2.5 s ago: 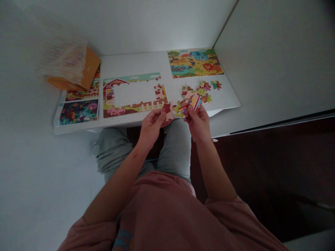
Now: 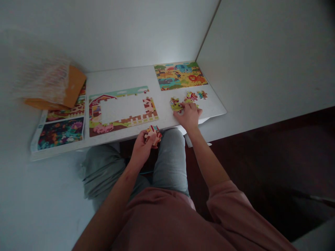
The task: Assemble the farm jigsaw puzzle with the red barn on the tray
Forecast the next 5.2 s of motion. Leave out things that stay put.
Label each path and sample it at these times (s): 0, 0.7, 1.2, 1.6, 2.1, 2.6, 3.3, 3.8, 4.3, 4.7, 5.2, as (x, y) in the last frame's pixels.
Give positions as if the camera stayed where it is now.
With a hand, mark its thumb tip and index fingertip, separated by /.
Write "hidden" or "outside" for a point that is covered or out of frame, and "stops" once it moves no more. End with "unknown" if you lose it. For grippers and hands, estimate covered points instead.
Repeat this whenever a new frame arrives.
stack of loose puzzle pieces: (153, 137) (153, 137) (153, 137) (153, 138) (153, 138) (160, 113) (160, 106) (194, 100) stops
green tractor puzzle piece: hidden hidden hidden hidden hidden hidden (178, 99) (200, 80) (160, 82) (134, 83) (142, 93)
left hand: (156, 136)/(156, 133) (156, 134)/(157, 132) (155, 134)/(157, 132) (154, 134)/(156, 133) (150, 131)/(156, 130) (166, 112)/(161, 103) (167, 103)/(165, 96) (191, 96)/(189, 89) (166, 154)/(171, 156) (157, 155)/(156, 158) (169, 164)/(163, 168)
right hand: (178, 111)/(182, 104) (172, 115)/(179, 105) (178, 108)/(182, 104) (172, 111)/(179, 109) (162, 138)/(163, 132) (195, 111)/(200, 103) (179, 101)/(182, 94) (199, 85)/(202, 81) unknown

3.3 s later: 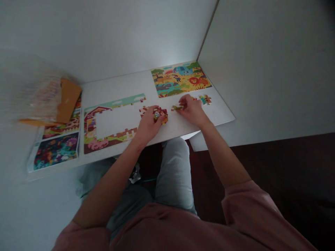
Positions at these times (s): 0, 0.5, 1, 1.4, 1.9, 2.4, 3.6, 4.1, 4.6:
stack of loose puzzle pieces: (160, 116) (195, 106) stops
green tractor puzzle piece: (178, 107) (202, 88) (155, 92) (128, 94) (138, 102) stops
left hand: (165, 115)/(162, 107) (192, 105)/(190, 97) (166, 171)/(172, 172) (157, 171)/(157, 173) (171, 181)/(164, 185) (173, 186)/(169, 186) (167, 179)/(165, 181) unknown
right hand: (180, 110)/(183, 102) (201, 94)/(205, 89) unknown

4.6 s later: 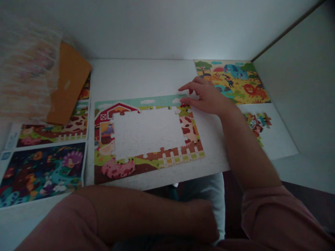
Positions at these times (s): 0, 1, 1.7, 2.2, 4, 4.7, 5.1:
farmer puzzle piece: hidden hidden hidden (275, 138) (143, 106) (140, 112) (139, 112)
left hand: (208, 234)/(203, 234) (213, 237)/(204, 235) (219, 240)/(218, 234) (219, 237)/(217, 230) (191, 179)/(182, 181) (215, 230)/(216, 240) (213, 226)/(216, 240)
right hand: (184, 101)/(180, 93) (188, 105)/(187, 91) (285, 130)/(292, 115) (258, 137)/(269, 126) (147, 122)/(146, 93) (146, 129)/(138, 102) (146, 130)/(139, 103)

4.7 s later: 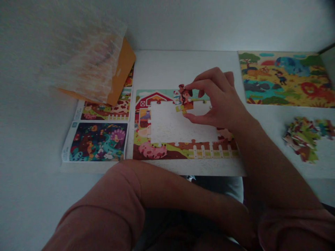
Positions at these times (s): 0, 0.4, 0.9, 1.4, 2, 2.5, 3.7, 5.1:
farmer puzzle piece: (185, 99) (184, 99) (181, 108) (173, 114) (172, 114) (173, 109) (175, 118) (176, 119)
left hand: (236, 231)/(235, 242) (235, 227)/(235, 241) (235, 231)/(234, 241) (196, 195)/(198, 205) (235, 230)/(236, 243) (235, 232)/(235, 241) (234, 232)/(236, 229) (234, 231)/(234, 238)
right hand: (187, 117)/(186, 89) (187, 117)/(186, 90) (187, 124)/(182, 93) (190, 123)/(174, 105) (185, 121)/(180, 111) (186, 116)/(181, 104) (187, 124)/(182, 113) (190, 125)/(185, 114)

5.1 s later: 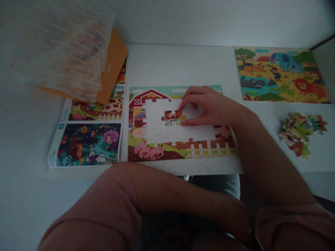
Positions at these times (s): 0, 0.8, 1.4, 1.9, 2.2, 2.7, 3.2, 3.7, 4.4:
green sheep puzzle piece: hidden hidden hidden hidden (314, 129) (318, 130) outside (202, 78) (208, 82)
left hand: (232, 228)/(232, 234) (233, 230)/(232, 235) (239, 235)/(231, 235) (242, 228)/(234, 224) (242, 228)/(236, 225) (241, 227)/(237, 225) (240, 228)/(236, 226) (236, 223)/(230, 231) (245, 208)/(236, 205)
right hand: (187, 124)/(181, 112) (185, 125)/(180, 113) (189, 120)/(185, 107) (236, 104)/(230, 96) (334, 147)/outside (317, 145)/(330, 130) outside (213, 90)/(217, 66) (218, 91)/(221, 72)

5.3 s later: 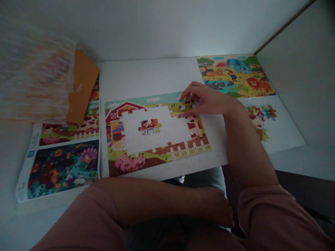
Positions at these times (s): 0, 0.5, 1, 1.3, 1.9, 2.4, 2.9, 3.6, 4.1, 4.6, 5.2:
spotted cow puzzle piece: (255, 116) (255, 116) (255, 116) (255, 116) (255, 116) (262, 121) (266, 115) (186, 130) (184, 133) stops
left hand: (224, 219)/(221, 222) (225, 219)/(221, 222) (225, 220)/(221, 222) (225, 219)/(221, 222) (225, 217)/(222, 219) (226, 219)/(225, 216) (228, 217)/(225, 216) (223, 215)/(223, 219) (225, 216)/(223, 219) (225, 215)/(223, 219) (223, 214)/(223, 214)
right hand: (187, 117)/(182, 102) (186, 116)/(183, 103) (186, 115)/(183, 104) (185, 113)/(182, 106) (192, 99)/(188, 93) (269, 132)/(277, 115) (265, 128)/(274, 107) (193, 146)/(189, 125) (193, 135)/(191, 126) (192, 138)/(188, 124) (309, 121)/(310, 121)

